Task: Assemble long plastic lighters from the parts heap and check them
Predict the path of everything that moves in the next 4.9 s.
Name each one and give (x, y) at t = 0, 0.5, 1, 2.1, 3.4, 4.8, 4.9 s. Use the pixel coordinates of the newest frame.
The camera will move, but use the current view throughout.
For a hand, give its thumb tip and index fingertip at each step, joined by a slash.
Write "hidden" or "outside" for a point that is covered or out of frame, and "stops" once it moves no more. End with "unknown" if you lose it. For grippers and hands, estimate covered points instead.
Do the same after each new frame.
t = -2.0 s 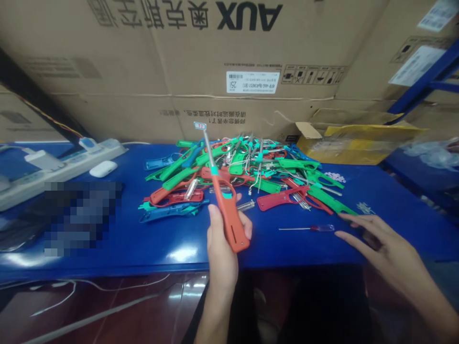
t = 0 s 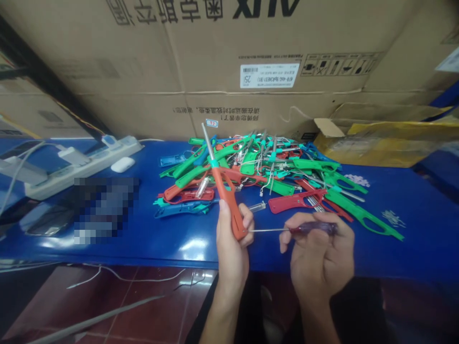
orange long lighter: (224, 189) (225, 185) (224, 186) (223, 184) (230, 184) (230, 183) (233, 181)
purple-handled screwdriver: (301, 228) (302, 226) (297, 226) (291, 219) (293, 227) (297, 232) (295, 230)
left hand: (226, 195)/(246, 218) (228, 196)/(246, 215) (227, 197)/(244, 214) (230, 196)/(242, 212) (236, 195)/(243, 210) (233, 195)/(247, 204) (234, 195)/(247, 213)
right hand: (316, 223)/(316, 216) (317, 225)/(317, 214) (317, 228)/(319, 210) (310, 217)/(309, 199) (285, 223)/(309, 202) (301, 229)/(312, 206) (298, 226)/(315, 210)

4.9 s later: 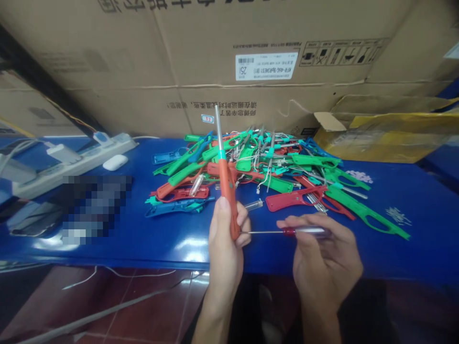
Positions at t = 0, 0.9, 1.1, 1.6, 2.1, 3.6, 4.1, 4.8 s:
left hand: (227, 194)/(241, 213) (230, 194)/(238, 208) (230, 193)/(238, 212) (227, 193)/(238, 214) (223, 194)/(235, 216) (221, 195)/(235, 217) (220, 194)/(237, 218) (213, 202)/(235, 219)
right hand: (295, 227)/(314, 210) (298, 223)/(310, 202) (302, 224)/(310, 199) (303, 222)/(316, 201) (293, 224)/(301, 213) (289, 228)/(290, 222) (294, 223)/(307, 194) (299, 219)/(305, 211)

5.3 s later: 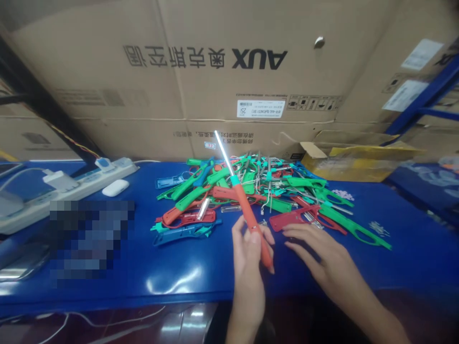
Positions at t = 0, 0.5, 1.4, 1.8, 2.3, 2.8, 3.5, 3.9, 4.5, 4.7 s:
orange long lighter: (244, 203) (265, 212) (290, 217) (326, 192) (391, 138) hidden hidden hidden hidden hidden
green lighter shell half: hidden hidden hidden hidden hidden hidden hidden (226, 154) (266, 223) (258, 242)
left hand: (254, 227)/(253, 220) (280, 234)/(274, 219) (306, 253)/(312, 272) (304, 253)/(312, 265) (311, 256)/(314, 269) (310, 255)/(317, 272) (237, 173)/(233, 167) (232, 157)/(223, 128) (246, 184)/(251, 178) (253, 191)/(256, 184)
right hand: (292, 241)/(283, 237) (273, 223)/(266, 220) (301, 225)/(296, 216) (329, 198)/(323, 193) (412, 105)/(410, 139) unknown

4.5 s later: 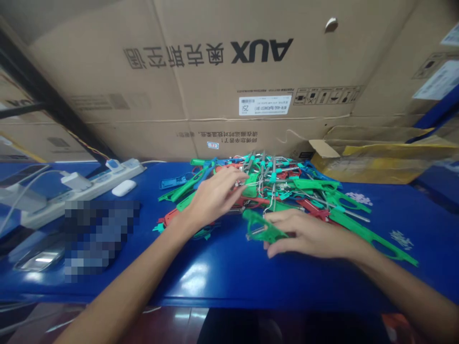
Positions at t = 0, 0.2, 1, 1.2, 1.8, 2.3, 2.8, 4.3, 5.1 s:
green lighter shell half: (267, 230) (258, 249) (262, 253) stops
metal nozzle tube with teal collar and wires: hidden hidden hidden (245, 142) (250, 134) (260, 149) (235, 148) (276, 163) (254, 192)
green lighter shell half: hidden hidden hidden (247, 177) (249, 172) (255, 183) (245, 189) (248, 203) (248, 203)
left hand: (245, 188)/(251, 181) (254, 195)/(258, 187) (229, 175)/(232, 178) (224, 170)/(227, 172) (237, 182)/(237, 177) (239, 183)/(238, 182) (241, 174)/(246, 171) (243, 188)/(245, 172) (239, 196)/(240, 186)
right hand: (270, 257)/(269, 256) (263, 280)/(253, 249) (230, 150)/(237, 152) (233, 150)/(241, 145) (248, 151)/(253, 141) (251, 152)/(253, 154) (237, 158)/(232, 155) (279, 165)/(277, 180) (261, 196)/(259, 196)

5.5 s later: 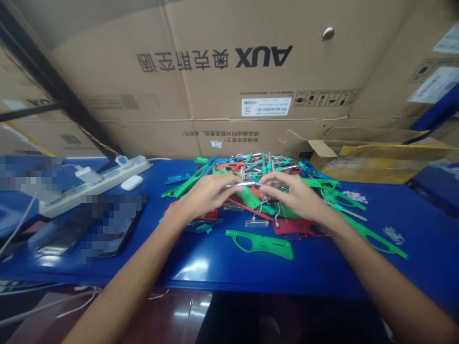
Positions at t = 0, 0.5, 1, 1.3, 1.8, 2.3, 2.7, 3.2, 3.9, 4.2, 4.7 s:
metal nozzle tube with teal collar and wires: (240, 184) (233, 197) (223, 230) (229, 232) (225, 237) (219, 234) (221, 236) (218, 235) (215, 235) stops
left hand: (241, 190)/(248, 187) (245, 199)/(251, 202) (236, 236)/(240, 232) (231, 240)/(234, 235) (231, 245)/(230, 243) (231, 237)/(234, 235) (231, 239)/(236, 234) (231, 237)/(235, 233) (229, 240)/(232, 237) stops
right hand: (260, 190)/(259, 189) (261, 213)/(259, 212) (264, 248)/(263, 244) (267, 240)/(266, 231) (266, 246)/(265, 241) (271, 246)/(267, 239) (274, 243)/(273, 239) (270, 249)/(265, 245) (269, 254)/(263, 250) (270, 256)/(262, 252) (270, 253)/(259, 250)

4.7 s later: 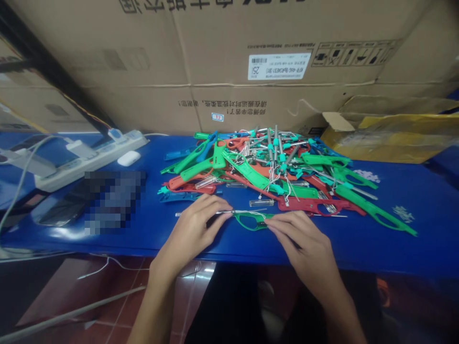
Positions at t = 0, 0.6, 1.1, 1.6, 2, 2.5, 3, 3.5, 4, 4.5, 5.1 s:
green lighter shell half: (260, 222) (261, 220) (261, 220) (261, 218) (262, 219) (267, 221) (271, 225) (268, 225) (263, 226) stops
metal nozzle tube with teal collar and wires: (217, 212) (218, 214) (218, 214) (216, 214) (216, 214) (218, 214) (221, 216) (197, 215) (193, 216) stops
left hand: (231, 216)/(235, 214) (234, 217)/(237, 216) (232, 217)/(238, 216) (233, 217)/(236, 217) (233, 216)/(237, 217) (233, 217)/(235, 216) (243, 217)/(245, 210) (254, 217)/(255, 215) (248, 225)/(250, 222) (250, 230)/(246, 224) (249, 230)/(248, 223)
right hand: (275, 228)/(263, 225) (276, 227)/(265, 223) (276, 230)/(263, 222) (276, 231)/(268, 226) (274, 231)/(267, 229) (288, 225)/(280, 217) (279, 226)/(273, 219) (275, 230)/(269, 225) (268, 233)/(260, 220) stops

